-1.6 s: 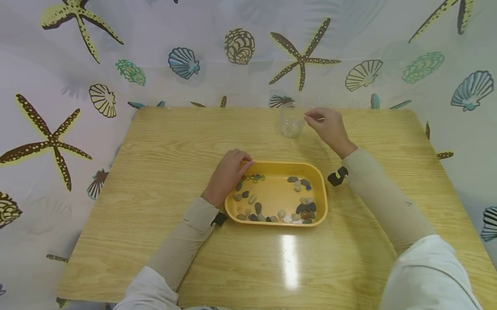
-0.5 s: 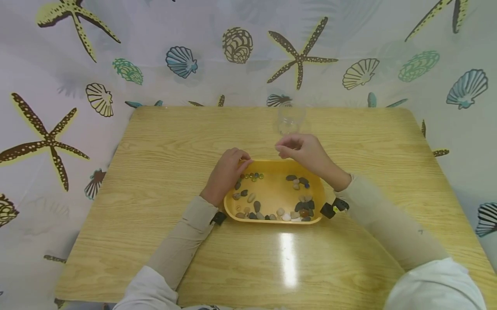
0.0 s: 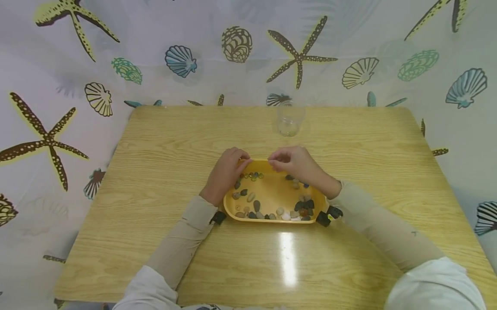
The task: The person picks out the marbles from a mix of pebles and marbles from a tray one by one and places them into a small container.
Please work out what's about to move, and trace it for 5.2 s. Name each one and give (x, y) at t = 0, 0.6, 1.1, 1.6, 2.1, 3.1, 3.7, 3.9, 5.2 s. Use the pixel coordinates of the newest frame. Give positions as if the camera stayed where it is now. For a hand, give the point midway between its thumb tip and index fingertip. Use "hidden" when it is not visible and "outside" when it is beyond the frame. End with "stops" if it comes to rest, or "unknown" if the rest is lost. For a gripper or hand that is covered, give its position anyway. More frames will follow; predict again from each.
pale green glass marble: (261, 176) (261, 176) (261, 176) hidden hidden hidden (263, 178) (268, 174) (295, 113)
right hand: (269, 162) (265, 173) (264, 173) (261, 176) (260, 178) (260, 180) (264, 178) (269, 174) (295, 116)

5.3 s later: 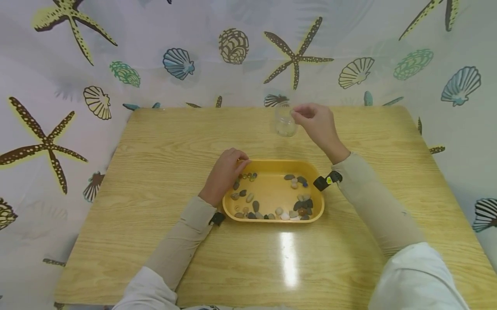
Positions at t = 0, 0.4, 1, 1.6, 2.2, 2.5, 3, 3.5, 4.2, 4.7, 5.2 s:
right hand: (291, 115) (293, 112) (294, 114) (293, 115) (293, 114) (291, 114) (279, 127) (268, 149) (259, 173) (256, 173) (254, 177)

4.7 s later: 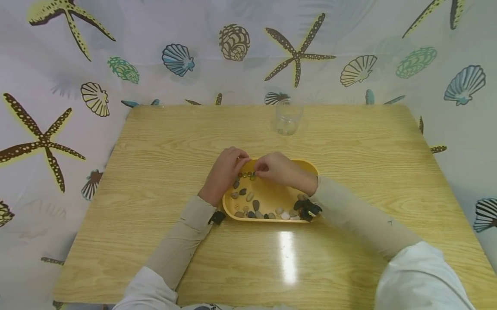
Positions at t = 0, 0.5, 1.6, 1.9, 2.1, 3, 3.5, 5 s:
green glass marble: (252, 178) (252, 178) hidden hidden hidden hidden (272, 138) (291, 113)
right hand: (256, 172) (255, 176) (253, 178) (254, 179) (253, 178) (260, 163) (272, 141) (290, 116)

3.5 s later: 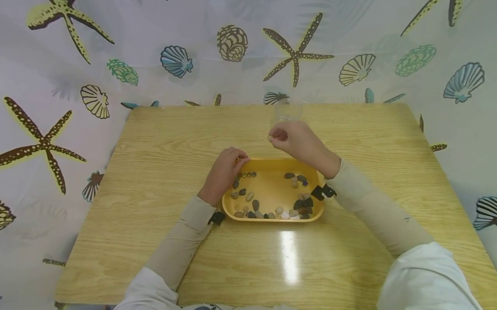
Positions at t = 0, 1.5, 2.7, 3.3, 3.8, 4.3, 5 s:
green glass marble: (270, 138) (289, 113) hidden hidden hidden hidden hidden
right hand: (271, 141) (288, 116) (289, 114) (282, 122) (275, 142) (265, 159) (255, 165)

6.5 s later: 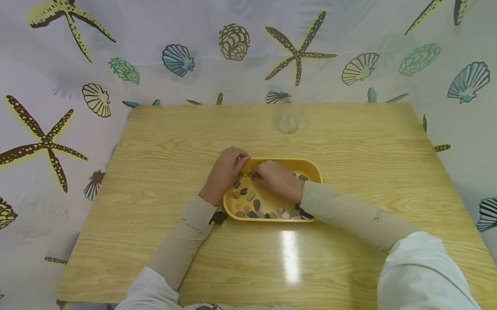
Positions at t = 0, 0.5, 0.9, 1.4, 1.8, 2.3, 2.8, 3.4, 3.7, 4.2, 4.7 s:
dark teal glass marble: hidden hidden hidden (255, 169) (258, 163) (265, 147) (281, 127) (295, 116) (297, 112) (295, 111) hidden
left hand: (251, 158) (251, 158) (250, 158) (251, 158) (250, 158) (248, 158) (243, 158) stops
right hand: (254, 177) (253, 176) (253, 174) (255, 169) (259, 164) (266, 149) (281, 130) (295, 118) (296, 115) stops

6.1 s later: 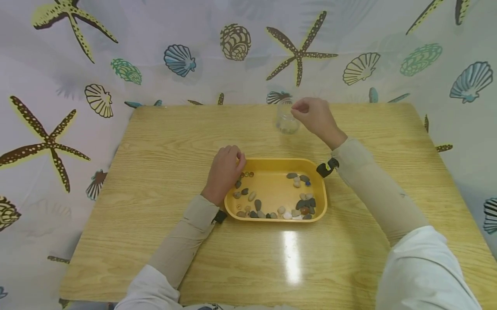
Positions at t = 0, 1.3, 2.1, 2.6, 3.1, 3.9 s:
right hand: (291, 113) (263, 151) (256, 167) (254, 174) stops

